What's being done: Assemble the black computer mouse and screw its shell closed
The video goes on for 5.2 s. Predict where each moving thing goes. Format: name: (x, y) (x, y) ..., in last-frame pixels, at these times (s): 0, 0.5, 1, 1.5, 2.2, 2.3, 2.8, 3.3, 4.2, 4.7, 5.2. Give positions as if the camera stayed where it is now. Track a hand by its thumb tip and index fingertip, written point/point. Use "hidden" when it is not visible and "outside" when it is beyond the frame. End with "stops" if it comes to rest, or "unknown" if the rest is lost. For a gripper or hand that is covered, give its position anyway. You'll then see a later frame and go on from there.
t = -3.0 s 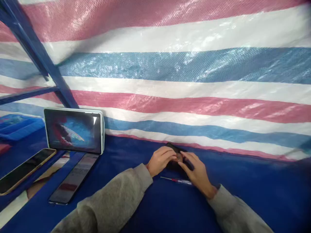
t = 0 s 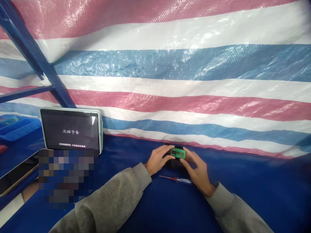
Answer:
small mouse circuit board: (178, 153) (178, 153) (178, 152) (179, 153) (180, 155) (178, 155) (176, 161) stops
left hand: (176, 158)/(176, 147) (175, 157)/(176, 146) (176, 158)/(176, 145) (174, 156)/(178, 148) (174, 156)/(178, 150) (173, 156)/(175, 151) (173, 163)/(175, 158) (173, 164)/(174, 159) (173, 162)/(174, 158) stops
right hand: (183, 159)/(183, 148) (184, 159)/(183, 148) (184, 159)/(183, 148) (184, 158)/(183, 152) (185, 158)/(185, 166) (188, 157)/(185, 160) (191, 156)/(186, 159) (190, 156)/(185, 159) (189, 156)/(185, 159) (185, 157)/(182, 153) (186, 154)/(184, 153)

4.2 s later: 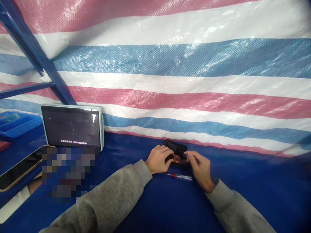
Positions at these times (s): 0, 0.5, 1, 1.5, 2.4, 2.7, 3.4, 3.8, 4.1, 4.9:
black mouse top shell: (175, 147) (176, 147) (177, 147) (178, 147) (178, 154) (178, 156) (175, 156) (175, 155) (178, 156) hidden
black mouse base: (177, 163) (177, 163) (177, 163) (177, 163) (178, 161) (178, 161) (176, 161) (176, 161) (178, 154) (178, 154)
left hand: (173, 160)/(174, 156) (172, 159)/(173, 155) (173, 158)/(174, 154) (171, 152)/(174, 139) (177, 165)/(177, 144) (175, 166)/(177, 144) (175, 165)/(177, 145) (175, 165)/(177, 146) (177, 163)/(175, 144) (177, 159)/(179, 149)
right hand: (189, 154)/(185, 156) (185, 154)/(182, 151) (186, 151)/(184, 150) (188, 148)/(186, 147) (183, 161)/(178, 147) (182, 163)/(176, 150) (182, 162)/(175, 150) (180, 162)/(173, 150) (182, 161)/(177, 148) (184, 171)/(188, 171)

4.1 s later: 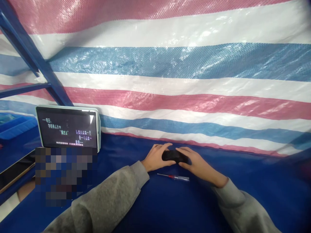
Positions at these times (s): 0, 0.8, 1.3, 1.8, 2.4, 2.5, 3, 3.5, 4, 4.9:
small screwdriver with clear and red handle: (174, 177) (174, 177) (178, 164) (183, 162) (181, 155) (180, 148) (178, 141) (179, 142) (180, 146) (191, 141)
left hand: (174, 164)/(172, 145) (174, 160)/(176, 149) (163, 143)/(168, 143) (164, 143)/(168, 145) (164, 144)/(168, 144) (163, 144)/(167, 144) (168, 149)/(169, 145) (167, 148)/(169, 148) (170, 152)/(172, 152) (175, 163)/(179, 153)
right hand: (179, 162)/(174, 149) (182, 172)/(185, 172) (183, 164)/(184, 164) (186, 160)/(187, 163) (184, 151)/(184, 155) (184, 144)/(185, 149) (186, 140)/(185, 140) (185, 140)/(185, 141) (184, 142)/(184, 146) (192, 134)/(196, 137)

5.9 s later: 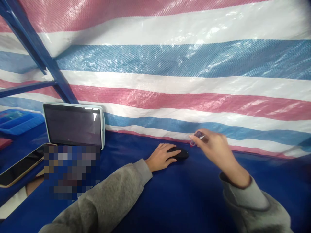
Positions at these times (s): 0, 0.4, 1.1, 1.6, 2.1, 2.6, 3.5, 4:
small screwdriver with clear and red handle: (194, 141) (192, 142) (192, 142) (193, 143) (189, 142) (183, 144) stops
left hand: (177, 160)/(182, 152) (177, 161)/(182, 152) (177, 161)/(182, 152) (178, 161)/(182, 152) (179, 160)/(181, 150) (174, 151)/(173, 151) stops
right hand: (190, 136)/(196, 140) (188, 136)/(193, 141) (187, 138)/(193, 143) (188, 137)/(193, 142) (188, 138)/(190, 140) (183, 144)/(185, 142) stops

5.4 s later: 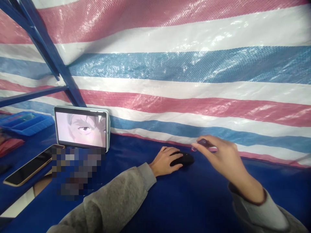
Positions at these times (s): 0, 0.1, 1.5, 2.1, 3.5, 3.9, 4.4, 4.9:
black mouse base: (183, 159) (184, 160) (186, 162) (189, 164) (190, 163) stops
small screwdriver with clear and red handle: (196, 146) (200, 145) (202, 151) (205, 153) stops
right hand: (195, 144)/(198, 145) (198, 142)/(202, 143) (198, 143)/(199, 145) (202, 146)/(201, 147) (206, 146)/(202, 142) (206, 145)/(202, 141) (207, 146)/(202, 145) (204, 144)/(201, 142)

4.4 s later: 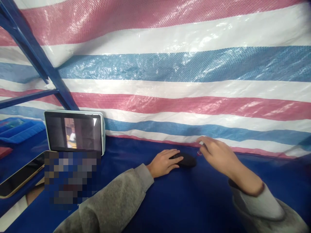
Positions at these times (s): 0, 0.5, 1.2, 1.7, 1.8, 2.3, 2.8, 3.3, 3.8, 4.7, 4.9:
right hand: (202, 144)/(197, 143) (199, 142)/(196, 140) (200, 142)/(197, 141) (194, 142)/(199, 147) (196, 141)/(199, 145) (199, 142)/(195, 138) (200, 143)/(196, 145) (197, 142)/(197, 144) (197, 140)/(199, 144) (200, 142)/(196, 140) (196, 140)/(199, 142)

